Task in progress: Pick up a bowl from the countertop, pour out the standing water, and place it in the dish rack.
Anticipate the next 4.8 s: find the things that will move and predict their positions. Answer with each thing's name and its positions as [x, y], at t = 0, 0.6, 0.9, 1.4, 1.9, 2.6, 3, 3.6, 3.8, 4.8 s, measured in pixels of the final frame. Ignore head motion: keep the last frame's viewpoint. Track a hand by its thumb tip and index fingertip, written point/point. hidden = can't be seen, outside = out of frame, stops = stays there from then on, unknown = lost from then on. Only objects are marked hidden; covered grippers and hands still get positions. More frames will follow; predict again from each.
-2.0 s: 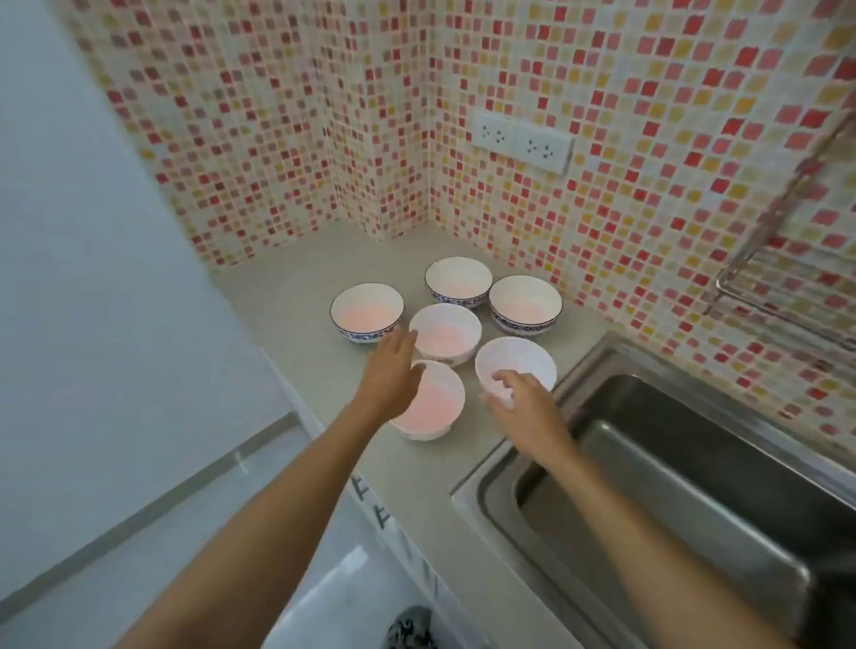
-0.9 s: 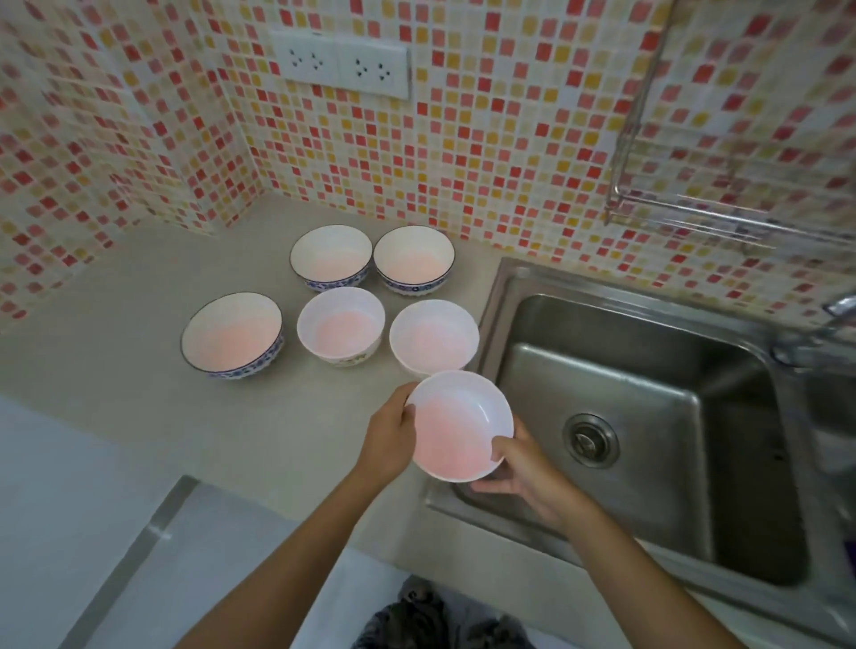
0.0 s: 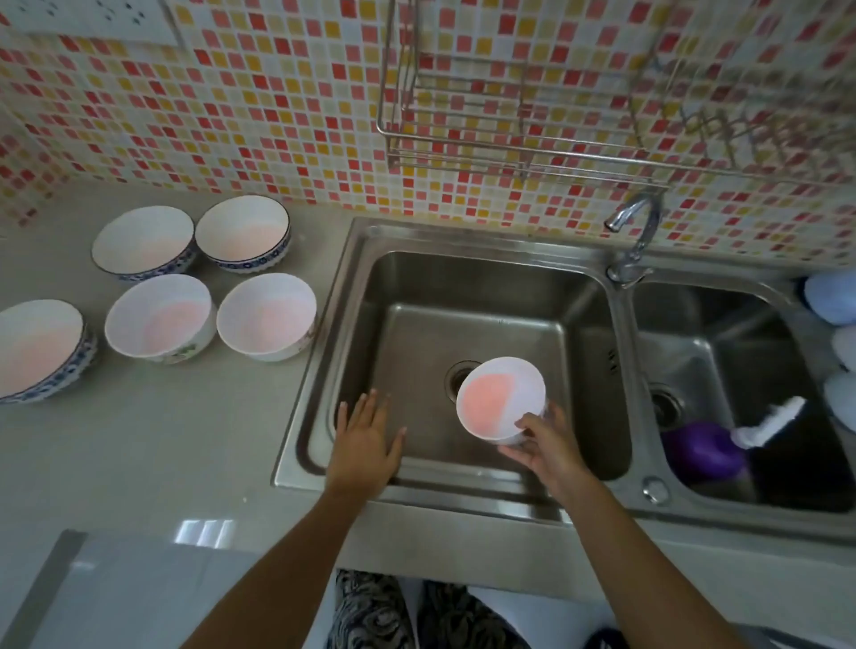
white bowl with cartoon bears: [502, 400] [503, 399] [495, 390] [480, 401] [535, 334] [634, 207] [652, 71] [590, 82] [576, 93] [592, 101]
left hand: [403, 427]/[384, 396] [404, 428]/[382, 389] [402, 426]/[381, 390] [402, 426]/[380, 390] [431, 373]/[406, 322] [494, 144]/[477, 82] [505, 148]/[481, 80] [509, 155]/[484, 81] [514, 158]/[483, 80] [496, 175]/[456, 97]
right hand: [516, 425]/[528, 397] [490, 430]/[527, 398] [477, 433]/[519, 387] [500, 447]/[499, 399] [509, 387]/[567, 341] [680, 241]/[676, 218] [693, 75]/[753, 46] [609, 135]/[624, 24] [599, 143]/[606, 41] [587, 118]/[620, 73]

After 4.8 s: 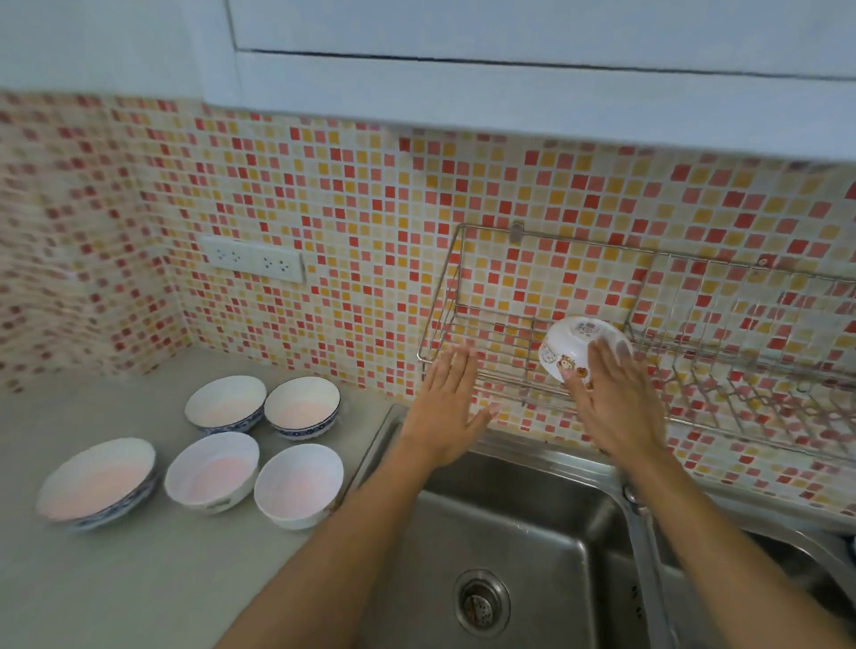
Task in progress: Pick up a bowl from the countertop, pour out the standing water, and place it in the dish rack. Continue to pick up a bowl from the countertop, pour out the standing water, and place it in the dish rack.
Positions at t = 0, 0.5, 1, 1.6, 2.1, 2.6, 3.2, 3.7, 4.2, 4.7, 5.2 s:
white bowl with bear and greenery print: [300, 486] [300, 486] [303, 483] [375, 478] [481, 565] [528, 627] [519, 627] [508, 625] [504, 625] [536, 558] [537, 485]
left hand: [497, 402]/[472, 346] [305, 453]/[279, 416] [289, 487]/[272, 453] [344, 458]/[350, 441] [427, 557]/[424, 516] outside/[404, 607] outside/[399, 616] outside/[399, 617] outside/[400, 613] [425, 534]/[429, 481] [460, 386]/[462, 345]
right hand: [567, 370]/[594, 341] [320, 475]/[330, 429] [318, 502]/[334, 482] [405, 486]/[417, 471] [506, 571]/[523, 563] [538, 646]/[571, 619] [511, 646]/[547, 595] outside/[522, 589] outside/[494, 614] [559, 562]/[577, 549] [576, 486]/[569, 483]

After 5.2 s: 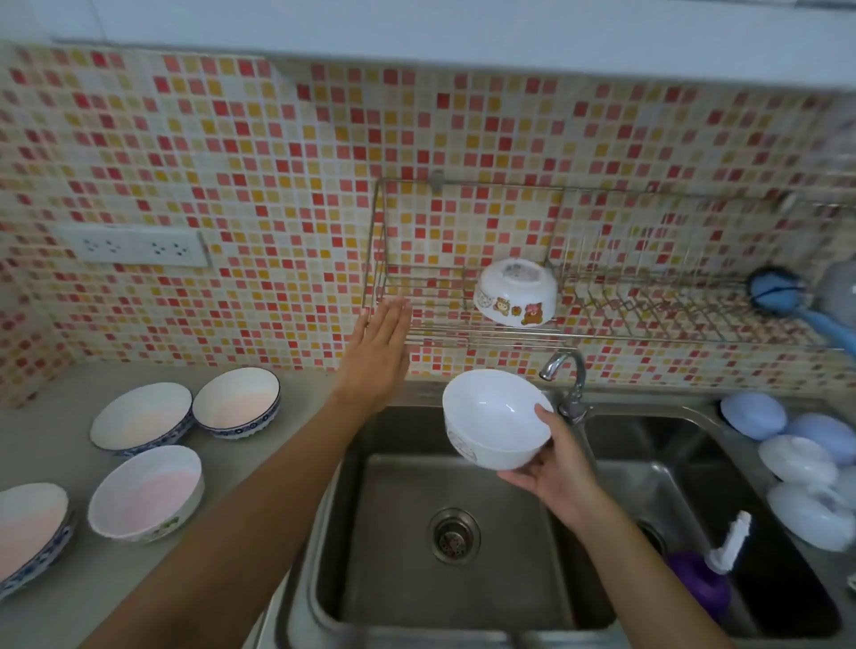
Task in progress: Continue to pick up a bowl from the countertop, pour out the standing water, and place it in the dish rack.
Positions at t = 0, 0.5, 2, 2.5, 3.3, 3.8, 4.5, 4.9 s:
white bowl with bear and greenery print: [496, 419] [502, 287] [443, 287] [439, 290] [431, 289] stops
white bowl with cartoon bears: [146, 494] [146, 494] [146, 494] [146, 494] [146, 494] [146, 494] [152, 492] [222, 481]
left hand: [410, 344]/[405, 304] [413, 349]/[406, 306] [454, 291]/[431, 251] [455, 301]/[408, 263] [388, 319]/[356, 282] [137, 462]/[94, 435] [109, 506]/[95, 495] [165, 476]/[181, 469]
right hand: [530, 411]/[523, 411] [533, 293]/[533, 285] [502, 296]/[529, 253] [515, 304]/[537, 266] [470, 307]/[493, 271] [193, 449]/[215, 399] [197, 490]/[201, 464] [268, 477]/[271, 455]

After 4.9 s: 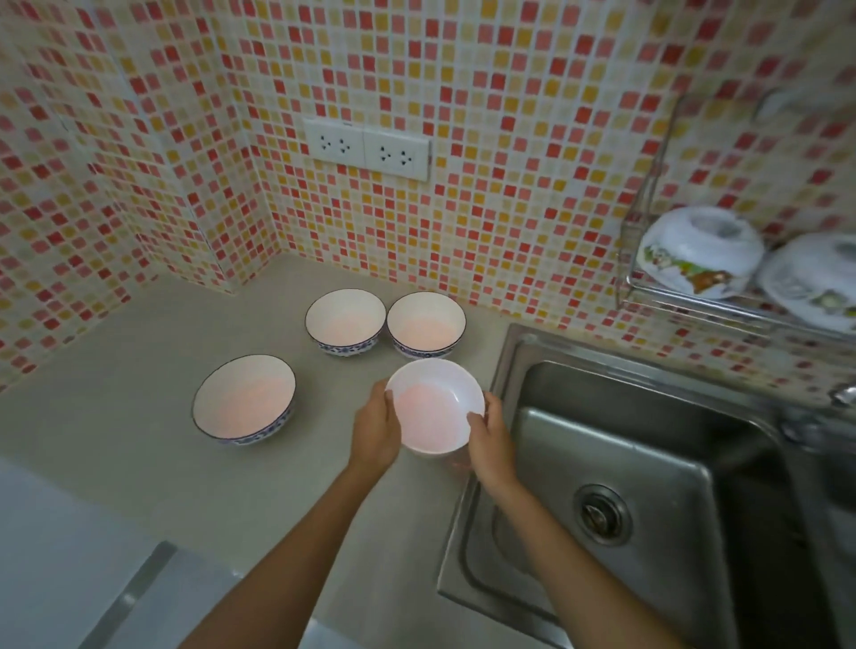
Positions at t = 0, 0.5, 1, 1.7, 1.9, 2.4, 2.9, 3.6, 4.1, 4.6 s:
white bowl with cartoon bears: [435, 407] [621, 492] [678, 549] [673, 551] [671, 550] [647, 549] [695, 519] [840, 345] [769, 213] [711, 224]
left hand: [391, 389]/[395, 383] [586, 463]/[586, 451] [604, 575]/[565, 555] [574, 575]/[530, 528] [582, 579]/[531, 528] [574, 574]/[534, 527] [588, 580]/[544, 515] [697, 300]/[677, 248] [712, 305]/[677, 249] [689, 293]/[679, 241]
right hand: [471, 414]/[473, 392] [674, 491]/[668, 486] [735, 560]/[739, 556] [672, 571]/[704, 525] [664, 580]/[702, 522] [671, 623]/[654, 550] [686, 563]/[728, 508] outside [777, 268]/[815, 181] [744, 280]/[730, 209]

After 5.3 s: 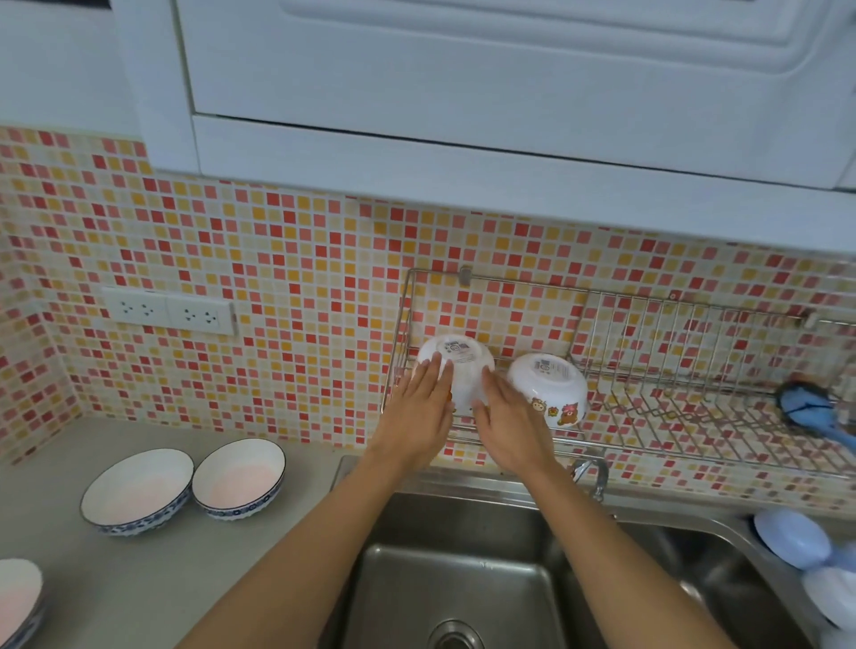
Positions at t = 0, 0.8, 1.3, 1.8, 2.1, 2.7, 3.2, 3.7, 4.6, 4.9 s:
blue-and-white floral bowl: [17, 602] [17, 602] [17, 602] outside outside [181, 605] [412, 639] outside outside [491, 644]
left hand: [452, 397]/[447, 358] [429, 420]/[419, 376] [48, 542]/[8, 512] outside outside [84, 610]/[120, 562] [352, 601]/[357, 574] outside outside outside
right hand: [479, 398]/[489, 366] [464, 395]/[484, 355] [132, 530]/[162, 469] outside/[26, 584] [12, 632]/[39, 589] [184, 634]/[213, 591] outside outside outside outside/[527, 633]

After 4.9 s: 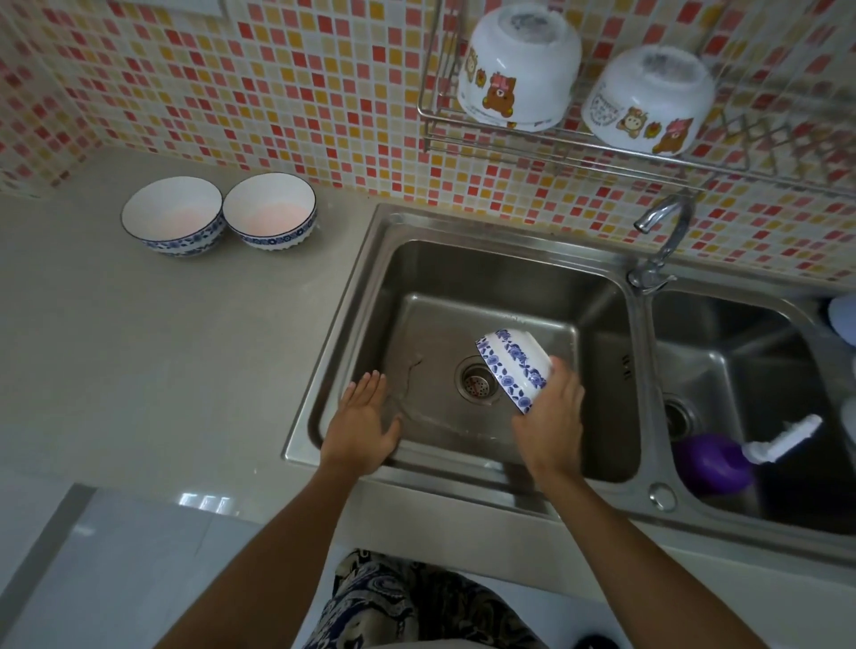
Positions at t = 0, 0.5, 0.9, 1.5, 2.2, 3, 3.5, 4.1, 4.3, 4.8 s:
blue-and-white floral bowl: [515, 368] [520, 381] [569, 331] [727, 117] outside [647, 62] [637, 83] [655, 86] [661, 86] [653, 88]
left hand: [400, 413]/[382, 371] [403, 415]/[383, 370] [444, 293]/[423, 236] [528, 121]/[506, 62] [535, 136]/[511, 59] [528, 144]/[508, 62] [530, 146]/[509, 66] [583, 128]/[580, 42] [647, 105]/[645, 51] [601, 84]/[577, 23]
right hand: [519, 414]/[553, 361] [530, 421]/[535, 389] [587, 379]/[572, 339] [771, 157]/[768, 123] [798, 4]/outside [634, 131]/[642, 46] [626, 157]/[661, 43] [688, 120]/[712, 95] [682, 129]/[711, 88] [676, 130]/[707, 80]

